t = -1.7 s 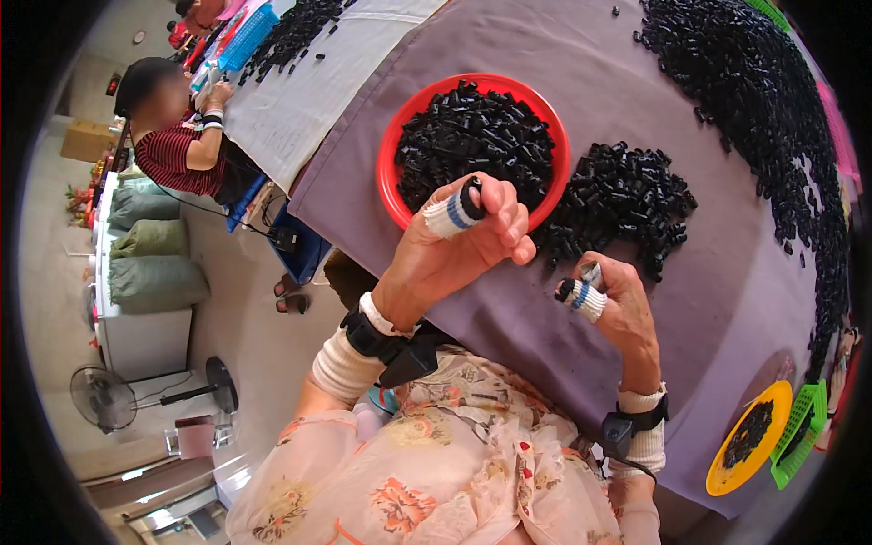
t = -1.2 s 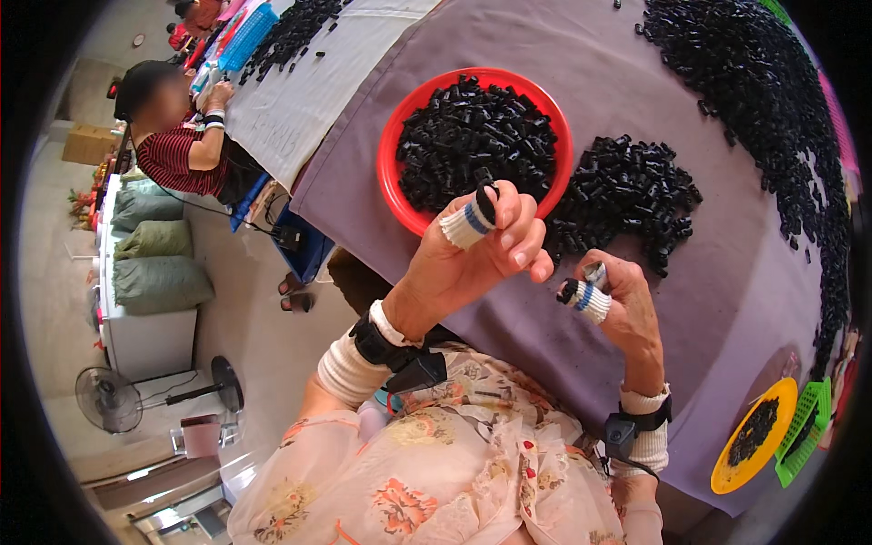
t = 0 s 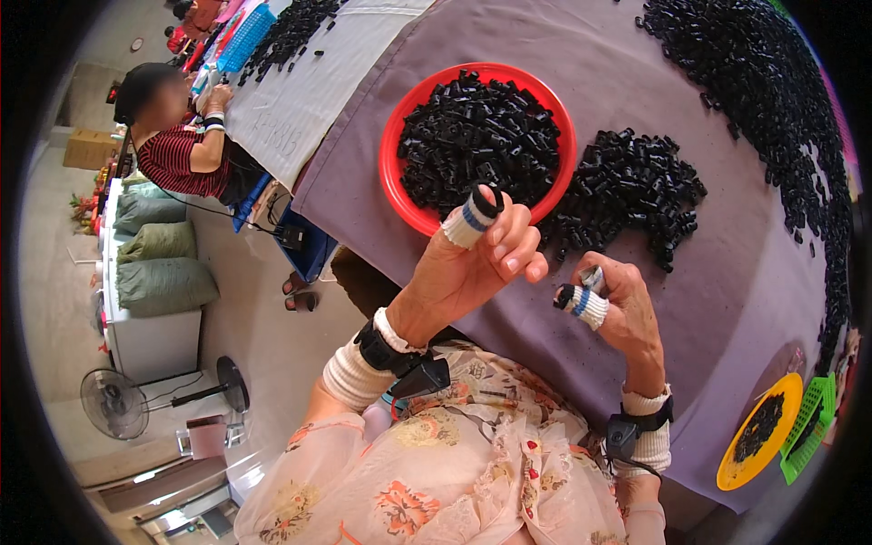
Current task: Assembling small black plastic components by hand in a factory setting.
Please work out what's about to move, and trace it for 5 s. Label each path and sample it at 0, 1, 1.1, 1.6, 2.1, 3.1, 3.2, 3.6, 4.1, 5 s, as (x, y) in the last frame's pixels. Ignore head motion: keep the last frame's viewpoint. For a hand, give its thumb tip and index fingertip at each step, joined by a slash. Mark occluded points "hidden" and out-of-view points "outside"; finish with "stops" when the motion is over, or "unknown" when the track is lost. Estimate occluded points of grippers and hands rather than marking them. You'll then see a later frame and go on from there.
small tape-wrapped metal blade: (593, 279) (527, 273) (530, 269) (514, 273) (472, 281) (618, 278) (617, 275) (612, 274) (611, 276) (571, 277)
left hand: (466, 185)/(486, 239) (523, 215)/(519, 195) (524, 218)/(521, 193) (542, 228)/(544, 194) (503, 215)/(523, 213) (497, 210)/(530, 228) (496, 212)/(529, 229) (486, 214)/(519, 231) (491, 208)/(512, 248) (529, 226)/(548, 231)
right hand: (559, 298)/(580, 289) (524, 285)/(527, 249) (526, 281)/(529, 246) (509, 282)/(522, 263) (491, 273)/(490, 255) (590, 288)/(592, 270) (589, 287)/(591, 271) (584, 287)/(586, 275) (581, 289)/(583, 279) (551, 277)/(556, 237)

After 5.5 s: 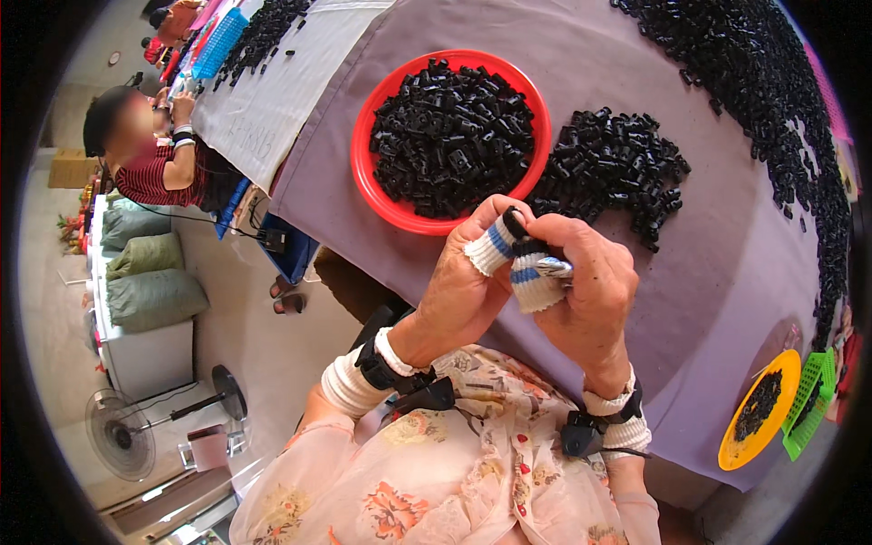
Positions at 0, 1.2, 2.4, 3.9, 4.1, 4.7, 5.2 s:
small tape-wrapped metal blade: (553, 267) (692, 235) (617, 237) (622, 243) (637, 231) (635, 226) (602, 230)
small black plastic component: hidden (645, 231) (556, 223) (567, 219) (574, 223) (575, 226) (579, 230)
left hand: (505, 215)/(526, 219) (450, 207)/(476, 216) (520, 215)/(538, 213) (538, 191)/(569, 188) (542, 196)/(575, 196) (546, 198)/(576, 200) (555, 196)/(583, 196)
right hand: (527, 259)/(535, 222) (654, 238)/(655, 222) (584, 253)/(581, 229) (567, 249)/(580, 233) (594, 238)/(595, 233) (594, 242)/(605, 245) (560, 270)/(587, 253)

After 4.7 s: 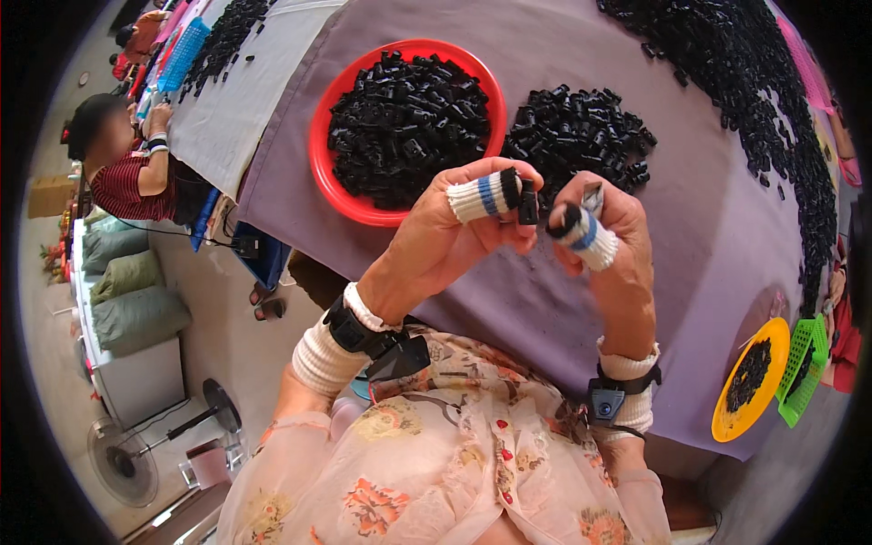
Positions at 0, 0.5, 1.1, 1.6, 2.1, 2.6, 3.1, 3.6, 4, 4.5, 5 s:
small tape-wrapped metal blade: (593, 199) (559, 206) (557, 209) (552, 213) (557, 202) (552, 209) (555, 199) (551, 200) (554, 202) (556, 199) (571, 197)
right hand: (549, 218)/(564, 221) (517, 250)/(546, 230) (518, 249)/(539, 230) (514, 245)/(538, 229) (517, 248)/(545, 223) (515, 245)/(540, 225) (510, 243)/(539, 218) (515, 241)/(540, 217) (517, 244)/(547, 219) (520, 244)/(545, 218) (521, 240)/(543, 212)

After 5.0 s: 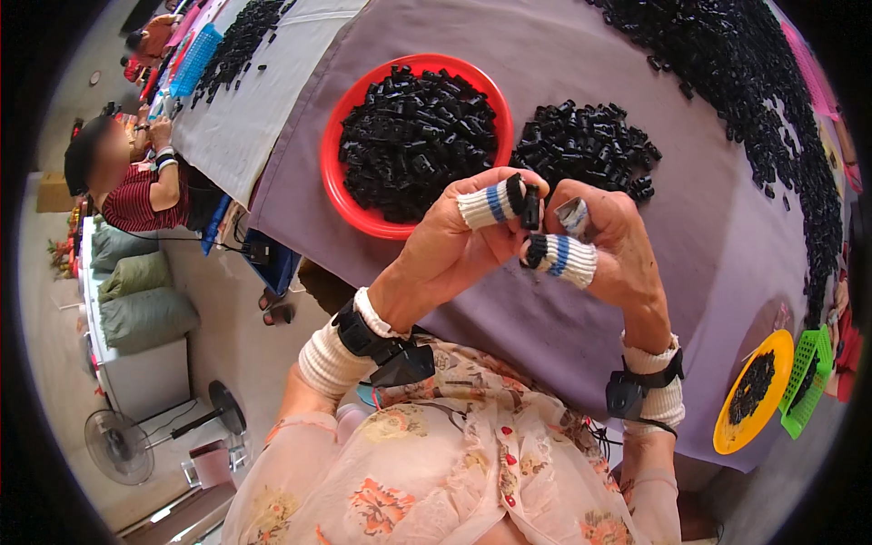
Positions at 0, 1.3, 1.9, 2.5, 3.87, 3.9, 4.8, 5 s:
small tape-wrapped metal blade: (572, 217) (584, 235) (591, 229) (598, 231) (566, 218) (566, 219) (559, 230) (564, 219)
left hand: (503, 185)/(533, 180) (488, 180)/(519, 167) (493, 179)/(518, 164) (485, 179)/(515, 173) (509, 207)/(541, 184) stops
right hand: (523, 258)/(545, 230) (539, 223)/(540, 185) (539, 226)/(550, 204) (546, 231)/(555, 200) (526, 255)/(557, 233) (527, 255)/(557, 232) (521, 261)/(532, 234) (524, 257)/(541, 230)

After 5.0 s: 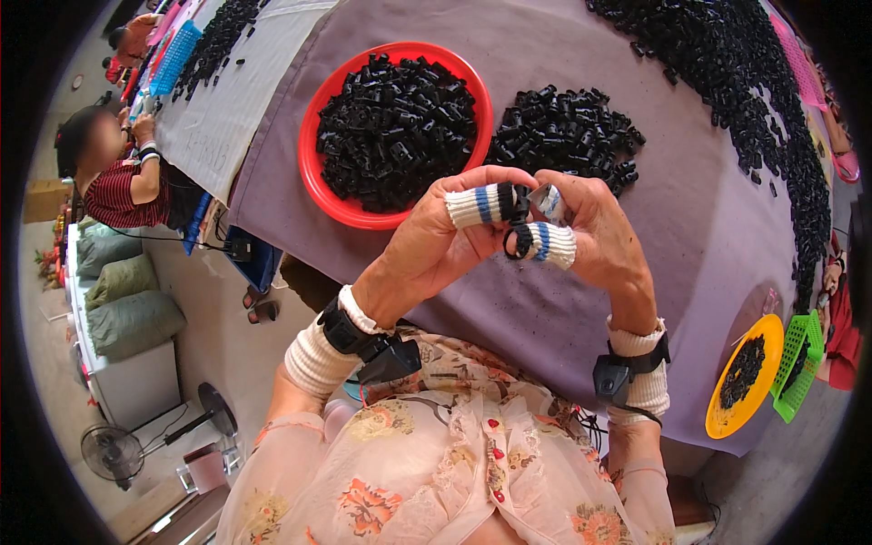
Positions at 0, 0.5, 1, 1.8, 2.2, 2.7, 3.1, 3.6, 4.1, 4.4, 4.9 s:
small tape-wrapped metal blade: (548, 203) (549, 208) (547, 206) (571, 200) (557, 202) (564, 207) (573, 202) (564, 221) (553, 235) (551, 232) (574, 199)
small black plastic component: (520, 204) (523, 203) (520, 207) (525, 187) (527, 199) (523, 196) (523, 202) (522, 200) (524, 201) (514, 208) (443, 164)
left hand: (492, 187)/(524, 173) (493, 185)/(525, 170) (491, 187)/(523, 173) (484, 177)/(512, 160) (504, 194)/(522, 166) (494, 179)/(516, 170) (494, 181)/(520, 173) (510, 192)/(514, 163) (511, 201)/(515, 181) (499, 191)/(506, 184) (419, 167)/(434, 146)
right hand: (507, 243)/(524, 215) (511, 246)/(530, 228) (508, 249)/(528, 225) (529, 219)/(535, 203) (537, 215)/(519, 231) (536, 216)/(529, 222) (532, 216)/(535, 217) (521, 231)/(534, 207) (523, 236)/(533, 210) (521, 241)/(527, 215) (532, 213)/(540, 200)

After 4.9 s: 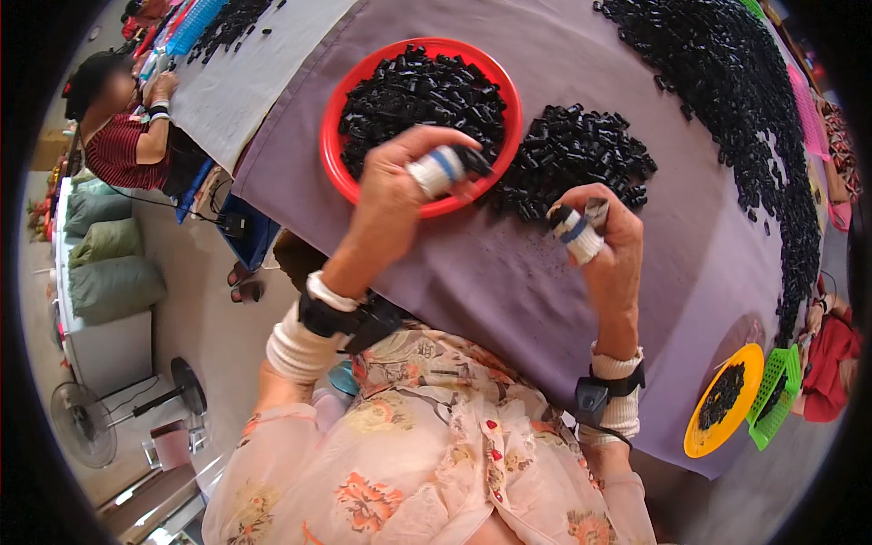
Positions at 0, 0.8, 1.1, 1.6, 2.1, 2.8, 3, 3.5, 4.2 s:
small tape-wrapped metal blade: (595, 213) (516, 222) (582, 213) (615, 216) (607, 215) (585, 222) stops
small black plastic component: hidden hidden (548, 214) (578, 221) (566, 210) (561, 218) stops
left hand: (453, 161)/(471, 143) (406, 158)/(455, 166) (451, 173)/(479, 177) (558, 207)/(575, 181) (545, 193)/(559, 182) (540, 189)/(564, 185) (541, 186)/(564, 185) (537, 185)/(559, 188) (533, 187)/(558, 191)
right hand: (554, 220)/(563, 209) (527, 223)/(536, 224) (546, 222)/(552, 209) (605, 237)/(575, 229) (582, 224)/(575, 227) (546, 254)/(565, 239) (542, 253)/(556, 234) (534, 253)/(546, 230) (537, 254)/(559, 237)

